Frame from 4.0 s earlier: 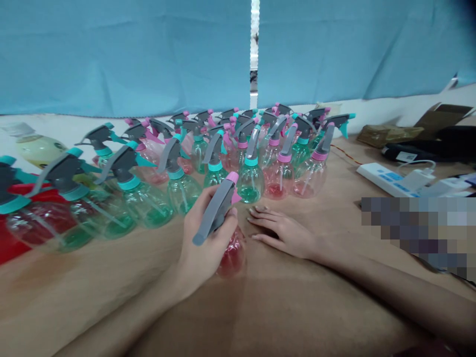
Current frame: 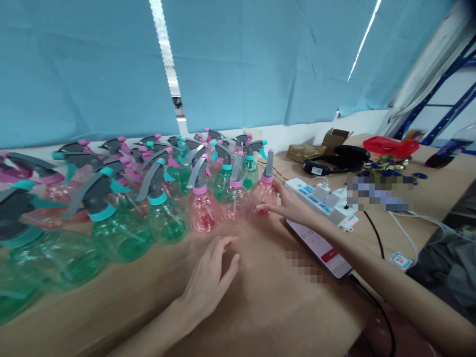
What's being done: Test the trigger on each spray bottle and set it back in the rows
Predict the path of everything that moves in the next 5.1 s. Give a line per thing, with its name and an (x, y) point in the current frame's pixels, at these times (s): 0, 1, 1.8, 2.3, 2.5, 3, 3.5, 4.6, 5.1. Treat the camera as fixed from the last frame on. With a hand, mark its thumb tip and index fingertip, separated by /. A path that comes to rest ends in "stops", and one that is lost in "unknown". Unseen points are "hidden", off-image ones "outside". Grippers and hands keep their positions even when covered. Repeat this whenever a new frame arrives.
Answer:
green spray bottle with grey trigger head: outside outside outside outside outside outside outside (45, 337) (34, 344)
left hand: (234, 256)/(237, 243) outside outside unknown
right hand: (260, 206)/(263, 176) outside outside outside outside outside outside/(88, 312) (145, 314)/(137, 293) (144, 316)/(136, 298)

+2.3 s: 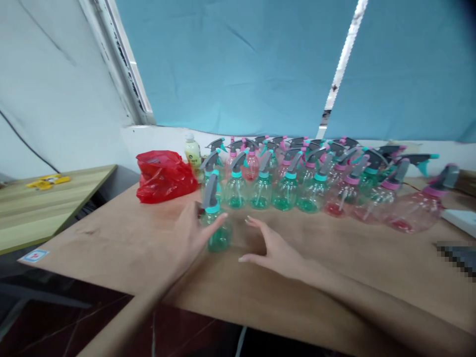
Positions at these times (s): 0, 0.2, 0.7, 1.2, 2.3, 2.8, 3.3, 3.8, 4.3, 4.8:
green spray bottle with grey trigger head: (235, 215) (268, 231) (319, 231) (301, 220) (288, 201) stops
right hand: (244, 260)/(249, 220) (265, 261)/(269, 216) (306, 262)/(303, 218) (291, 246)/(293, 206) (299, 229)/(290, 218) stops

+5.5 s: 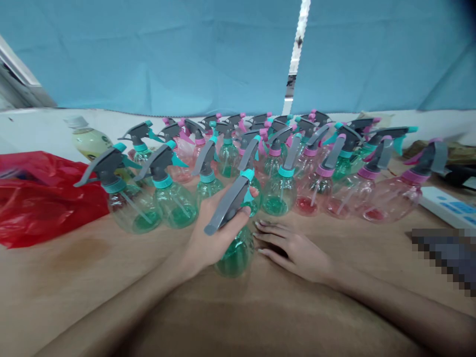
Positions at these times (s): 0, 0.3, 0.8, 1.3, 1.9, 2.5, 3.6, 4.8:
left hand: (246, 208)/(254, 197) (245, 208)/(251, 205) (246, 206)/(251, 198) (249, 205)/(252, 194) (247, 205)/(252, 194) (248, 205)/(252, 194) (249, 204)/(248, 206) (247, 205)/(253, 191)

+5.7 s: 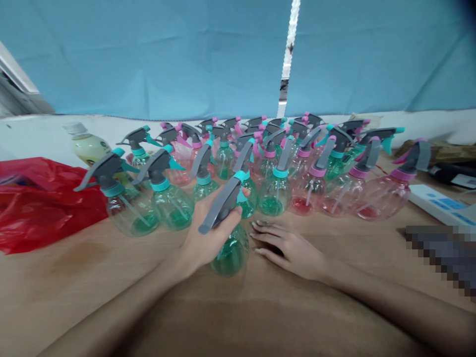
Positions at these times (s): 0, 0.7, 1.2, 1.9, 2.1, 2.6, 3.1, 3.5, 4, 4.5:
left hand: (239, 208)/(247, 196) (236, 213)/(245, 205) (239, 209)/(247, 196) (236, 211)/(248, 195) (236, 211)/(247, 195) (235, 210)/(244, 203) (238, 210)/(247, 197) (237, 211)/(244, 206) (238, 208)/(241, 207) (240, 206)/(239, 209)

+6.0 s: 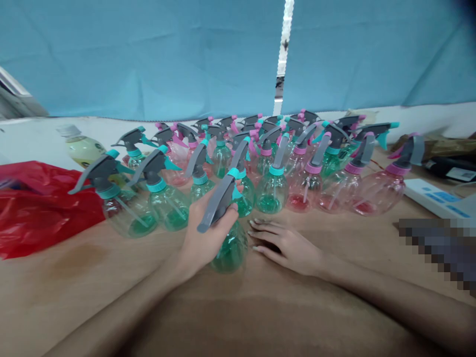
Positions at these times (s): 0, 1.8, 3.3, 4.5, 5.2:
green spray bottle with grey trigger head: (226, 233) (236, 243) (50, 251) (75, 217) (75, 217)
green spray bottle with grey trigger head: (123, 206) (123, 206) (123, 206) (120, 224) (125, 316)
left hand: (235, 205)/(239, 196) (253, 217)/(242, 213) (51, 251)/(43, 236) (62, 240)/(30, 224) (145, 278)/(147, 232)
right hand: (258, 250)/(248, 237) (257, 248)/(247, 233) (101, 238)/(123, 201) (90, 232)/(129, 206) (108, 340)/(130, 273)

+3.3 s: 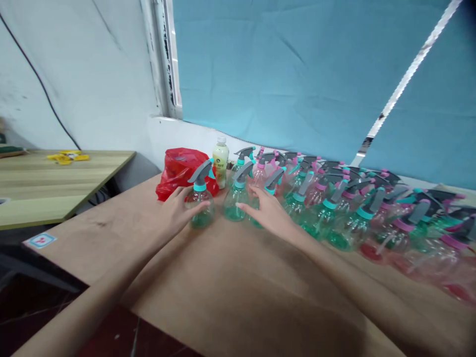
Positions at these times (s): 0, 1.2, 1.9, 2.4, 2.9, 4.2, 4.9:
green spray bottle with grey trigger head: (200, 200) (212, 185) stops
green spray bottle with grey trigger head: (237, 195) (234, 201) (270, 256) (315, 253) (327, 249) stops
left hand: (209, 200)/(200, 190) (213, 196)/(201, 180) (309, 237)/(299, 212) (347, 230)/(349, 221) (350, 229)/(351, 221) (344, 232)/(347, 223) (347, 229)/(346, 216)
right hand: (240, 204)/(247, 187) (228, 198)/(241, 191) (262, 265)/(266, 233) (341, 287)/(325, 248) (341, 287)/(326, 252) (341, 282)/(326, 255) unknown

